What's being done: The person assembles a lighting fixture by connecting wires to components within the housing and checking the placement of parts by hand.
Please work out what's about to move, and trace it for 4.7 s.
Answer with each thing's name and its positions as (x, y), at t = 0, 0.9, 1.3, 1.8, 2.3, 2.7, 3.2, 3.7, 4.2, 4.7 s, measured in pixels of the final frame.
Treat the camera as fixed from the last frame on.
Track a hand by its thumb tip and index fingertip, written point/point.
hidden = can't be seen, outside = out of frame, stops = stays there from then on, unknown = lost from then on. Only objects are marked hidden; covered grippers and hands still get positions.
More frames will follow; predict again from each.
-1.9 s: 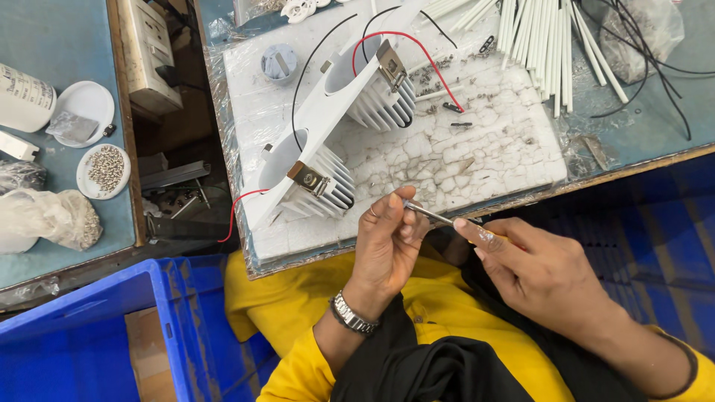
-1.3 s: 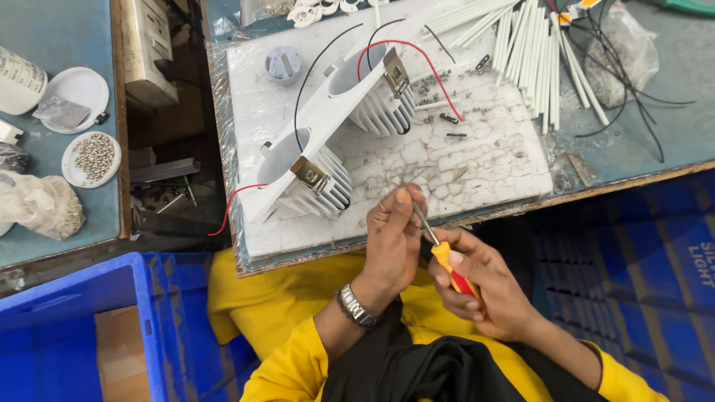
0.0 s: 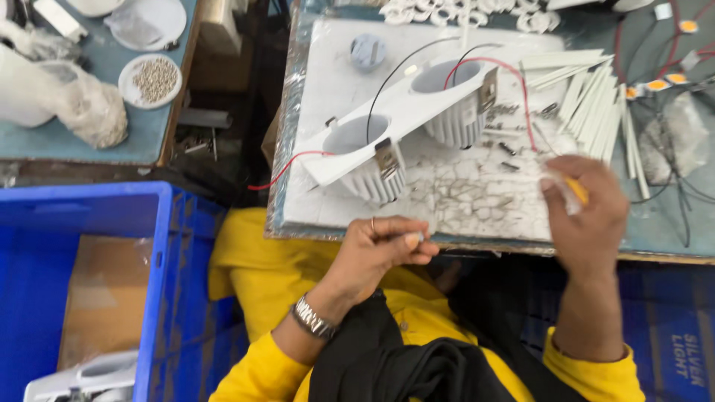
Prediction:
white twin downlight housing: (408, 117) (408, 117) (411, 114) (414, 117) (413, 116) (415, 116) (422, 108) (428, 111) stops
yellow and red screwdriver: (574, 188) (594, 179) stops
left hand: (415, 237)/(426, 227) (358, 184)/(335, 158) (368, 169)/(352, 153) (370, 171)/(356, 158) (368, 172)/(352, 162) (367, 170)/(351, 162) (375, 172)/(355, 165) (378, 173)/(356, 166) (373, 172)/(352, 163) (323, 143)/(315, 120)
right hand: (539, 187)/(544, 170) (409, 174)/(410, 165) (405, 173)/(405, 172) (399, 181)/(402, 174) (411, 198)/(403, 173) (420, 200)/(407, 174) (410, 203)/(407, 181) (410, 206)/(407, 178) (440, 197)/(435, 180) (549, 181)/(557, 207)

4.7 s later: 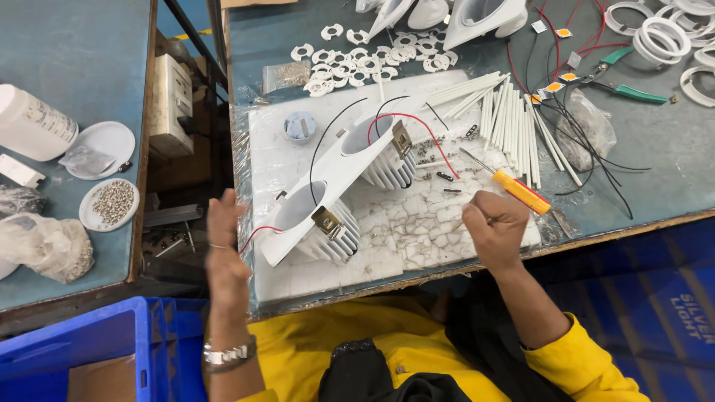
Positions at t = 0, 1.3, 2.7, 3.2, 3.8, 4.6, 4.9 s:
white twin downlight housing: (341, 179) (395, 207) (395, 203) (392, 216) (406, 210) (400, 211) (395, 210)
red and black wire pair: (255, 232) (351, 288) hidden (389, 235) (397, 252) stops
red and black wire pair: (418, 119) (454, 171) (464, 164) (463, 182) (475, 193) (468, 194) (465, 195)
left hand: (253, 230)/(243, 210) (313, 243)/(325, 244) (313, 207)/(323, 212) (300, 207)/(315, 213) (316, 206)/(327, 213) (310, 209)/(322, 219) (305, 209)/(318, 220)
right hand: (468, 204)/(481, 225) (394, 235)/(394, 229) (391, 255)/(367, 232) (429, 241)/(428, 247) (433, 269)/(424, 282) (433, 283)/(428, 289) (451, 308)/(449, 300)

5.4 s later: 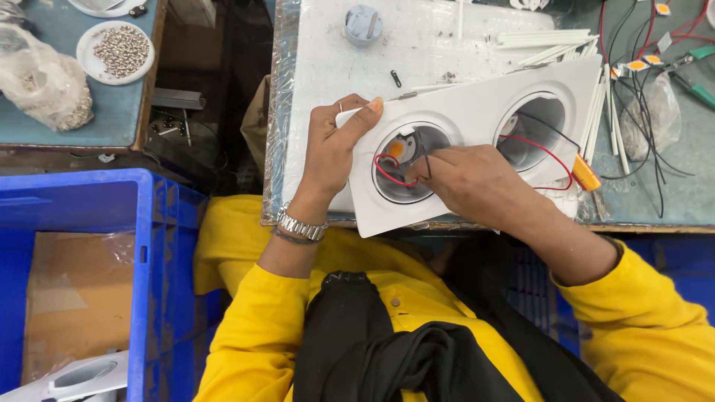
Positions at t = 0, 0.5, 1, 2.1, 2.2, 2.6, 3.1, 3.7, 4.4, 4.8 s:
white twin downlight housing: (471, 145) (465, 137) (469, 133) (468, 117) (464, 115) (459, 102) (463, 104) (463, 108) (485, 128) (487, 178)
red and black wire pair: (391, 174) (383, 162) (391, 147) (397, 136) (397, 135) (390, 124) (428, 190) (417, 219) (421, 245) hidden
red and black wire pair: (542, 145) (535, 134) (547, 131) (557, 117) (552, 113) (568, 69) (559, 103) (554, 112) (578, 123) (533, 175)
left hand: (378, 105)/(384, 121) (370, 97)/(380, 115) (369, 93)/(382, 109) (360, 77)/(371, 91) (357, 76)/(368, 87) (349, 77)/(361, 79) (345, 76)/(359, 88) (348, 77)/(363, 92) (385, 112)/(388, 111) (370, 155)/(371, 177)
right hand: (427, 178)/(415, 173) (410, 172)/(405, 167) (409, 172)/(406, 168) (417, 167)/(415, 162) (415, 170)/(407, 162) (462, 142)/(459, 132) (432, 198)/(435, 222) (458, 240)/(449, 237) (514, 259)/(515, 256) (523, 175)/(535, 154)

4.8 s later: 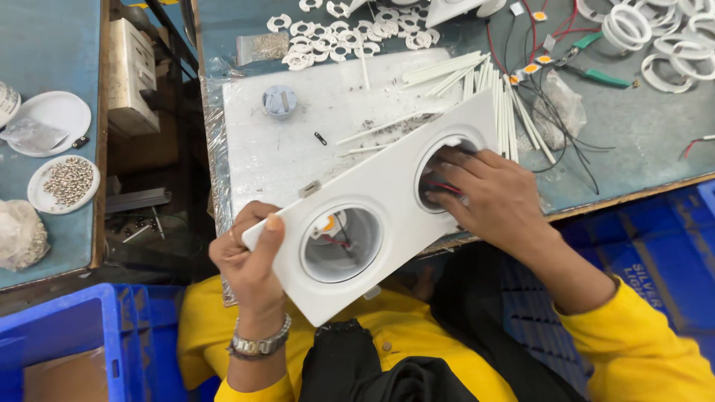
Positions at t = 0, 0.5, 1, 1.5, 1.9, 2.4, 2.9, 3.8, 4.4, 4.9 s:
white twin downlight housing: (397, 207) (390, 210) (385, 205) (384, 200) (386, 201) (381, 196) (387, 200) (391, 199) (377, 169) (365, 173)
red and black wire pair: (445, 190) (450, 181) (471, 195) (456, 206) (455, 157) (431, 171) (431, 178) (427, 178) (421, 148) (409, 145)
left hand: (280, 217)/(291, 233) (288, 223)/(289, 243) (270, 209)/(278, 213) (266, 199)/(278, 204) (269, 202)/(278, 205) (270, 206)/(277, 208) (274, 208)/(280, 210) (282, 207)/(290, 211) (256, 166)/(270, 173) (250, 167)/(264, 172)
right hand: (437, 192)/(441, 171) (458, 193)/(465, 176) (535, 226)/(522, 214) (502, 252)/(502, 244) (467, 184)/(471, 177) (429, 174)/(423, 164) (430, 174)/(421, 171) (431, 177)/(419, 173) (425, 163)/(416, 152) (429, 168)/(409, 149)

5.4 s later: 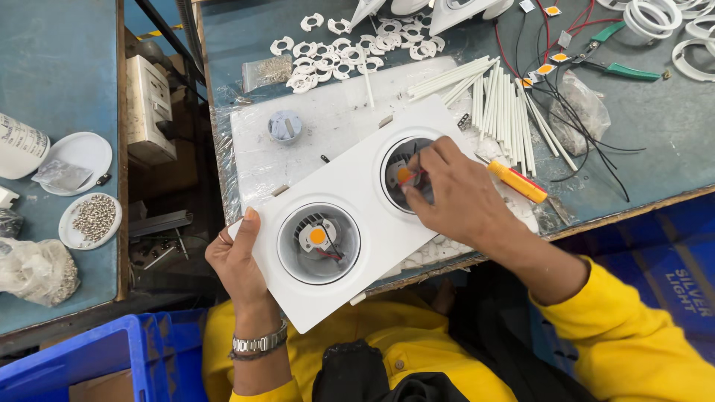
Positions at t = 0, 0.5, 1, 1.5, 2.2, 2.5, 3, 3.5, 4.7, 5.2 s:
white twin downlight housing: (366, 207) (365, 212) (374, 206) (360, 191) (349, 192) (351, 190) (386, 194) (380, 200) (380, 200) (366, 193)
red and black wire pair: hidden hidden hidden (351, 297) (341, 296) (343, 297) (372, 299) (328, 292) stops
red and black wire pair: (413, 170) (406, 181) (405, 190) (401, 153) (423, 249) (432, 247) (444, 243) (462, 229) (500, 243) (490, 249)
left hand: (248, 212)/(266, 222) (247, 213)/(265, 223) (250, 211)/(268, 225) (244, 188)/(261, 194) (234, 189)/(252, 195) (234, 184)/(251, 189) (245, 190)/(268, 176) (199, 214)/(195, 214) (488, 256)/(499, 230) (455, 227)/(459, 223)
right hand: (409, 190)/(418, 164) (421, 188)/(405, 179) (422, 195)/(411, 188) (486, 209)/(489, 209) (439, 307)/(454, 308) (451, 299)/(467, 302) (490, 267)/(479, 261) (498, 256)/(501, 245) (532, 243)/(538, 241) (534, 268)/(539, 267)

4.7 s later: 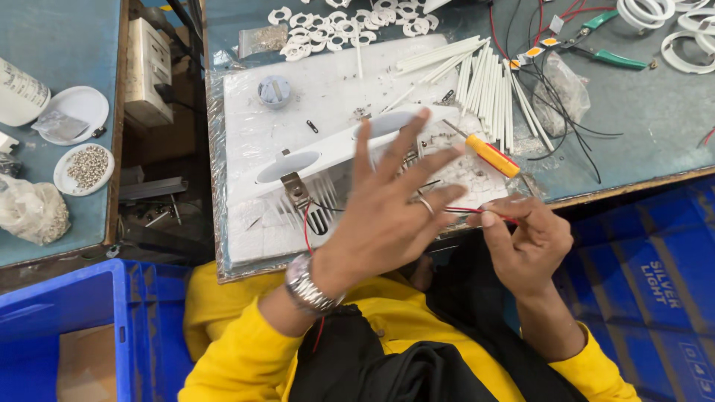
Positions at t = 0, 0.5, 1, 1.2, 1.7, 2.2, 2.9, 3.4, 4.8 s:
red and black wire pair: (460, 210) (453, 218) (454, 206) (445, 206) (404, 210) (409, 255) (413, 235) (396, 225) (396, 225)
left hand: (443, 217)/(453, 190) (421, 196)/(425, 192) (403, 169)/(398, 171) (395, 176)/(393, 172) (377, 241)/(366, 237) (328, 199)/(328, 150) (317, 193)/(319, 150) (313, 191)/(319, 146) (299, 186)/(321, 141)
right hand: (489, 211)/(495, 209) (491, 237)/(497, 236) (513, 238)/(515, 238) (501, 233)/(501, 211) (399, 186)/(412, 174) (401, 176)/(404, 176) (406, 169)/(415, 179) (408, 166)/(417, 179) (419, 165)/(426, 173)

